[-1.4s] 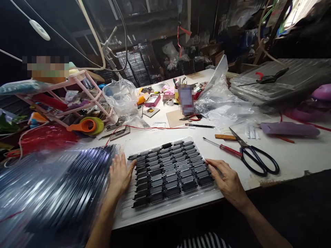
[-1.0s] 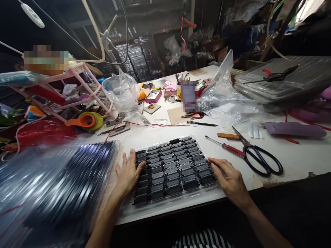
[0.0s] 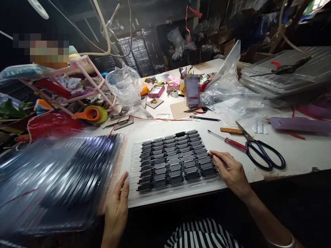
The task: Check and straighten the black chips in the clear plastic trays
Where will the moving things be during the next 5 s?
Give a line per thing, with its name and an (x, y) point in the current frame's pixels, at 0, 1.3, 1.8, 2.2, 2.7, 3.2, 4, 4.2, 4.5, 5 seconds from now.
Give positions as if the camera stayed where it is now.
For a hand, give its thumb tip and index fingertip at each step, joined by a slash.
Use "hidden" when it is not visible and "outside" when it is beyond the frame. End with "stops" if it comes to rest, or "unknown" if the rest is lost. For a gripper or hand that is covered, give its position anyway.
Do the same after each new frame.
clear plastic tray of black chips: (172, 164) (170, 167) (170, 182) (169, 180) (175, 181) (174, 187) (174, 186) (173, 183) (178, 182) (180, 182)
left hand: (125, 182)/(125, 172) (121, 188)/(122, 180) unknown
right hand: (214, 158)/(209, 151) (217, 169)/(211, 161) (231, 181)/(223, 167) (217, 160)/(209, 161) (221, 152)/(211, 152) (212, 158)/(207, 153) (215, 161)/(209, 154) (220, 158)/(208, 154) (217, 166)/(223, 156) (219, 161)/(212, 157)

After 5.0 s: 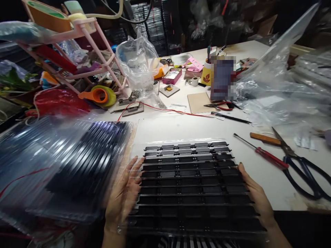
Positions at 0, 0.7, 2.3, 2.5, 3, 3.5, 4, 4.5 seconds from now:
clear plastic tray of black chips: (189, 183) (173, 179) (174, 175) (174, 175) (184, 175) (179, 168) (175, 170) (171, 171)
left hand: (129, 170)/(135, 158) (121, 170)/(127, 159) unknown
right hand: (237, 168)/(229, 162) (226, 162)/(209, 159) (225, 162)/(209, 158) (224, 162)/(208, 160) (234, 161)/(220, 159) (226, 167)/(220, 158) (224, 167)/(216, 162) (224, 166)/(215, 162)

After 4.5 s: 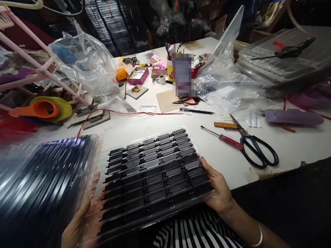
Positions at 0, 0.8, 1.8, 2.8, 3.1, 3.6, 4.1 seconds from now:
clear plastic tray of black chips: (150, 178) (166, 166) (156, 163) (165, 161) (165, 160) (161, 161) (150, 164)
left hand: (92, 196)/(97, 176) (106, 190)/(108, 171) (96, 199)/(101, 176) (107, 199)/(106, 174) stops
right hand: (199, 158)/(191, 157) (215, 153)/(204, 152) (204, 157)/(197, 146) (207, 155)/(203, 147) (209, 156)/(203, 148) (208, 157)/(201, 151) (202, 157)/(192, 152)

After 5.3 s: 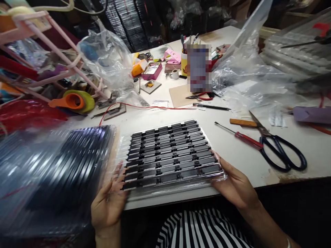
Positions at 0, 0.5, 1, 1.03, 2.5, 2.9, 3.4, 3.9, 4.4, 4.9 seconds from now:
clear plastic tray of black chips: (165, 154) (174, 150) (176, 150) (176, 150) (158, 151) (157, 150) (160, 149) (165, 148) (171, 147) (167, 144)
left hand: (110, 180)/(117, 161) (122, 175)/(125, 159) (124, 175)/(126, 159) (124, 175)/(126, 159) (112, 184)/(107, 164) (106, 179)/(111, 164) (111, 177)/(116, 163) (119, 179)/(121, 162) (123, 177)/(126, 161) (115, 172)/(124, 156)
right hand: (218, 157)/(210, 148) (225, 151)/(218, 147) (228, 152)/(222, 147) (228, 152)/(222, 147) (214, 157)/(200, 155) (212, 162)/(199, 163) (213, 162)/(201, 164) (217, 163)/(204, 158) (221, 160)/(211, 157) (223, 155)/(215, 156)

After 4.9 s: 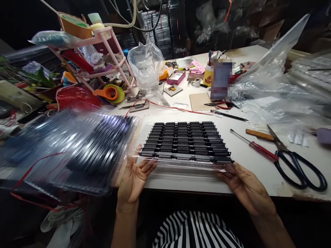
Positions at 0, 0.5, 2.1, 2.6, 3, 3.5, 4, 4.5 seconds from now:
clear plastic tray of black chips: (181, 142) (179, 140) (174, 153) (167, 158) (170, 155) (167, 158) (177, 157) (177, 157)
right hand: (234, 163)/(226, 162) (230, 162)/(219, 166) (210, 170)/(204, 171) (185, 196)/(178, 180) unknown

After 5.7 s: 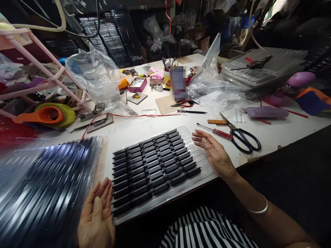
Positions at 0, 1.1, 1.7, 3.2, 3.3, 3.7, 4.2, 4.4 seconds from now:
red-handled screwdriver: (216, 132) (210, 131) (238, 126) hidden hidden (231, 142) (223, 146) (217, 150)
single black chip: hidden hidden (216, 149) (208, 144) (200, 141) (185, 143) stops
left hand: (102, 194)/(101, 185) (174, 146)/(176, 147) (212, 152)/(214, 140) (215, 150)/(220, 137) (199, 146)/(204, 131) (180, 145)/(183, 142) (122, 170)/(125, 159) (98, 193)/(103, 184)
right hand: (203, 140)/(195, 131) (214, 137)/(211, 131) (224, 131)/(226, 128) unknown

